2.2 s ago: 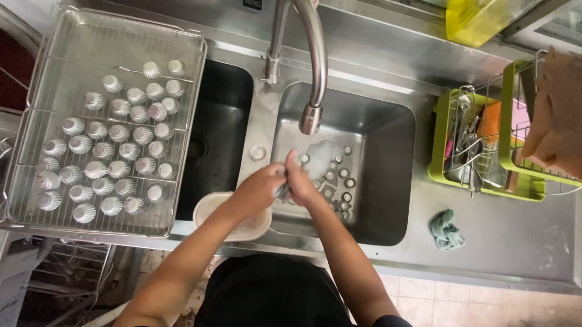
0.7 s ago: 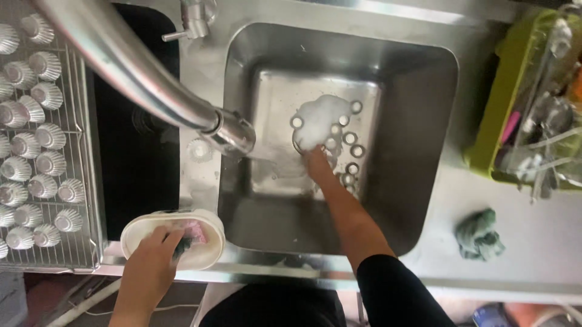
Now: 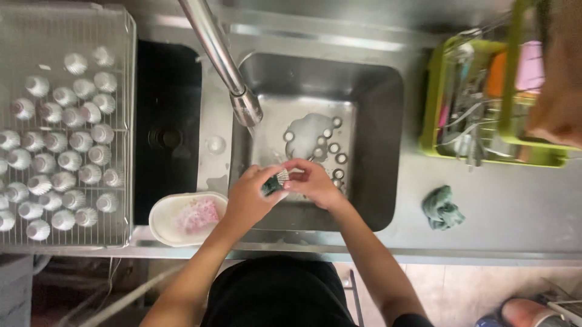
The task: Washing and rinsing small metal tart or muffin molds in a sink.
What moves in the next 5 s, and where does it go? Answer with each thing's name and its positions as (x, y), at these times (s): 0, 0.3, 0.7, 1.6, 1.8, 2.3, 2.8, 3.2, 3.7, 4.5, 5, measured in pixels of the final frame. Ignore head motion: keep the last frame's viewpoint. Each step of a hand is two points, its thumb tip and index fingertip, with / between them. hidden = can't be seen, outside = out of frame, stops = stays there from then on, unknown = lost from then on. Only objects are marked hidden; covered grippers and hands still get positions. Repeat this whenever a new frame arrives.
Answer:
dark green scouring pad: (271, 185) (267, 200) (251, 191) (268, 167) (275, 189) (218, 177) (187, 199) (238, 184) (268, 187) (254, 199) (209, 190)
small bunch of fluted metal molds: (283, 177) (293, 187) (300, 177) (297, 167) (290, 176) (245, 148) (245, 161) (271, 178) (289, 177) (271, 181) (231, 163)
left hand: (285, 193)/(280, 165) (281, 205)/(278, 191) (268, 193)/(265, 180) (276, 176)/(268, 167) (269, 186)/(272, 177) (225, 185)/(219, 175) (200, 203)/(195, 193) (255, 189)/(245, 176) (278, 195)/(272, 173) (244, 195)/(249, 187) (206, 189)/(204, 181)
right hand: (286, 187)/(282, 169) (299, 194)/(298, 180) (286, 188)/(286, 178) (285, 177)/(284, 171) (285, 181)/(285, 176) (242, 156)/(253, 148) (230, 147)/(231, 155) (274, 173)/(255, 166) (297, 169)/(279, 167) (257, 193)/(255, 186) (216, 177)/(214, 172)

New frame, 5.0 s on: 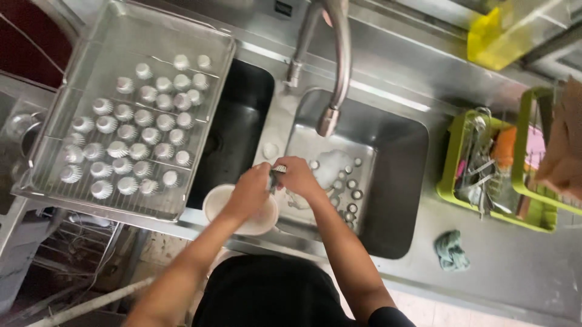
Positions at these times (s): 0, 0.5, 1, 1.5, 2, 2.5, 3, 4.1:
dark green scouring pad: (272, 182) (244, 182) (313, 168) (318, 181) (297, 173) (244, 178) (259, 204) (267, 207)
small bunch of fluted metal molds: (279, 170) (286, 149) (305, 168) (325, 189) (301, 183) (280, 154) (275, 154) (275, 154)
left hand: (270, 180)/(270, 173) (251, 180)/(244, 173) (307, 181)/(313, 171) (324, 188)/(323, 181) (304, 176)/(300, 171) (247, 170)/(237, 167) (262, 213)/(261, 197) (269, 206)/(267, 193)
right hand: (275, 174)/(273, 170) (274, 145)/(288, 148) (322, 160)/(305, 164) (332, 170)/(321, 181) (307, 165)/(289, 166) (281, 154)/(283, 154) (301, 177)/(304, 179) (341, 185)/(336, 186)

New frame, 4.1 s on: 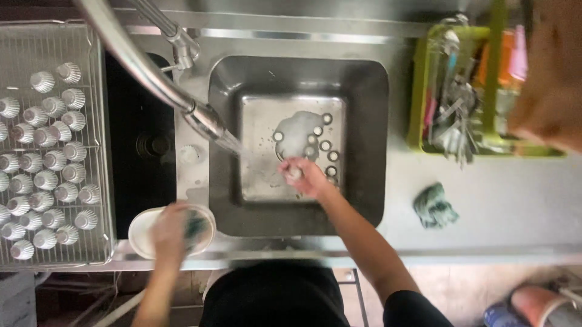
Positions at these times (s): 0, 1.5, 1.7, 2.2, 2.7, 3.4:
dark green scouring pad: (194, 226) (251, 203) (250, 191) (248, 197) (246, 203) (162, 224)
fluted metal tart mold: (294, 173) (269, 217) (261, 216) (264, 215) (238, 221) (182, 167)
left hand: (195, 224)/(190, 211) (253, 195)/(252, 192) (267, 198)/(262, 193) (257, 220)/(259, 214) (246, 204)/(246, 181) (162, 220)/(159, 213)
right hand: (292, 166)/(287, 169) (294, 177)/(269, 176) (283, 177)/(260, 170) (277, 175)/(264, 181) (254, 176)/(242, 186) (195, 157)/(212, 148)

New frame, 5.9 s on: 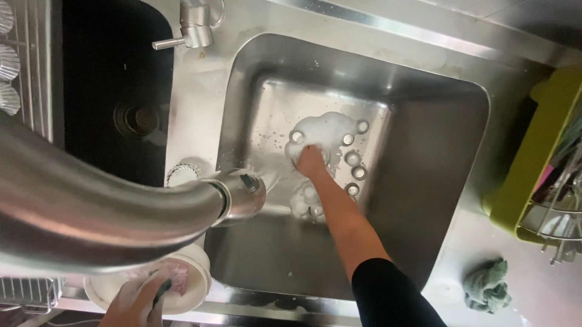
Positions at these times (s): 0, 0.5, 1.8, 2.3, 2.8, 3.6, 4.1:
dark green scouring pad: hidden (163, 294) (159, 289) (159, 281) (168, 319) hidden hidden
fluted metal tart mold: hidden hidden hidden (315, 193) (220, 89) hidden hidden
steel faucet lever: (167, 44) (167, 44) (167, 44) (167, 44) (172, 40) (198, 41) (198, 41)
right hand: (298, 159)/(306, 150) (298, 172)/(304, 157) (308, 177)/(309, 173) (308, 178)/(302, 177) (203, 79)/(189, 61) (310, 253)/(263, 223) (315, 265)/(258, 238)

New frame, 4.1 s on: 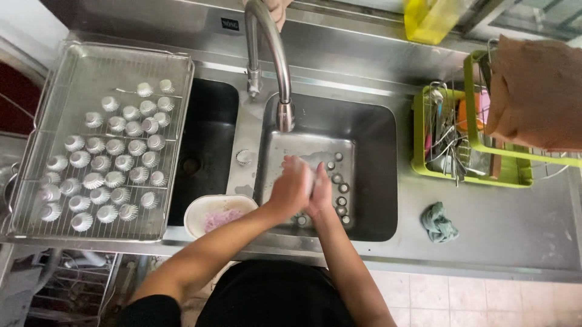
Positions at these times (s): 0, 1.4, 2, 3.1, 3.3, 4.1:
dark green scouring pad: hidden (295, 180) (294, 172) (231, 210) (231, 206) (221, 218)
fluted metal tart mold: hidden (305, 178) (309, 178) (244, 160) stops
left hand: (305, 180)/(300, 161) (302, 181)/(306, 177) (299, 169)/(294, 159) (233, 217)/(230, 201) (225, 213)/(235, 198) (212, 210)/(213, 204)
right hand: (322, 162)/(292, 158) (312, 152)/(300, 171) (317, 149)/(295, 157) (300, 171)/(306, 173) (310, 205)/(312, 205) (299, 196)/(296, 200)

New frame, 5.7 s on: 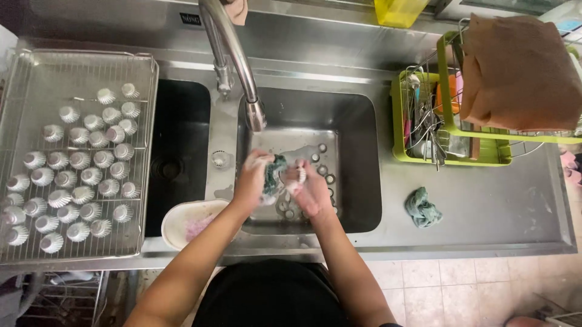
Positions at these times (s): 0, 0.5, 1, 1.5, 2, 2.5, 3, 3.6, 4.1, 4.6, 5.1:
dark green scouring pad: (274, 174) (279, 180) (284, 184) (280, 184) (281, 194) (277, 193) (286, 184) (273, 171) (239, 177) (179, 205) (187, 204)
small bunch of fluted metal molds: (296, 176) (303, 175) (296, 182) (294, 186) (309, 188) (299, 177) (301, 183) (299, 174) (257, 183) (224, 153) (228, 154)
left hand: (266, 160)/(266, 160) (287, 176)/(286, 163) (295, 186)/(293, 180) (291, 194)/(288, 183) (284, 189)/(282, 181) (289, 193)/(288, 186) (295, 188)/(294, 177) (284, 180)/(286, 172) (242, 182)/(242, 167) (180, 192)/(176, 191) (188, 189)/(186, 188)
right hand: (307, 161)/(299, 164) (307, 157)/(294, 164) (301, 161)/(289, 172) (295, 172)/(282, 173) (306, 170)/(295, 172) (312, 181)/(292, 165) (301, 184)/(288, 167) (300, 180)/(290, 164) (252, 184)/(251, 182) (215, 157)/(231, 150) (215, 159)/(219, 148)

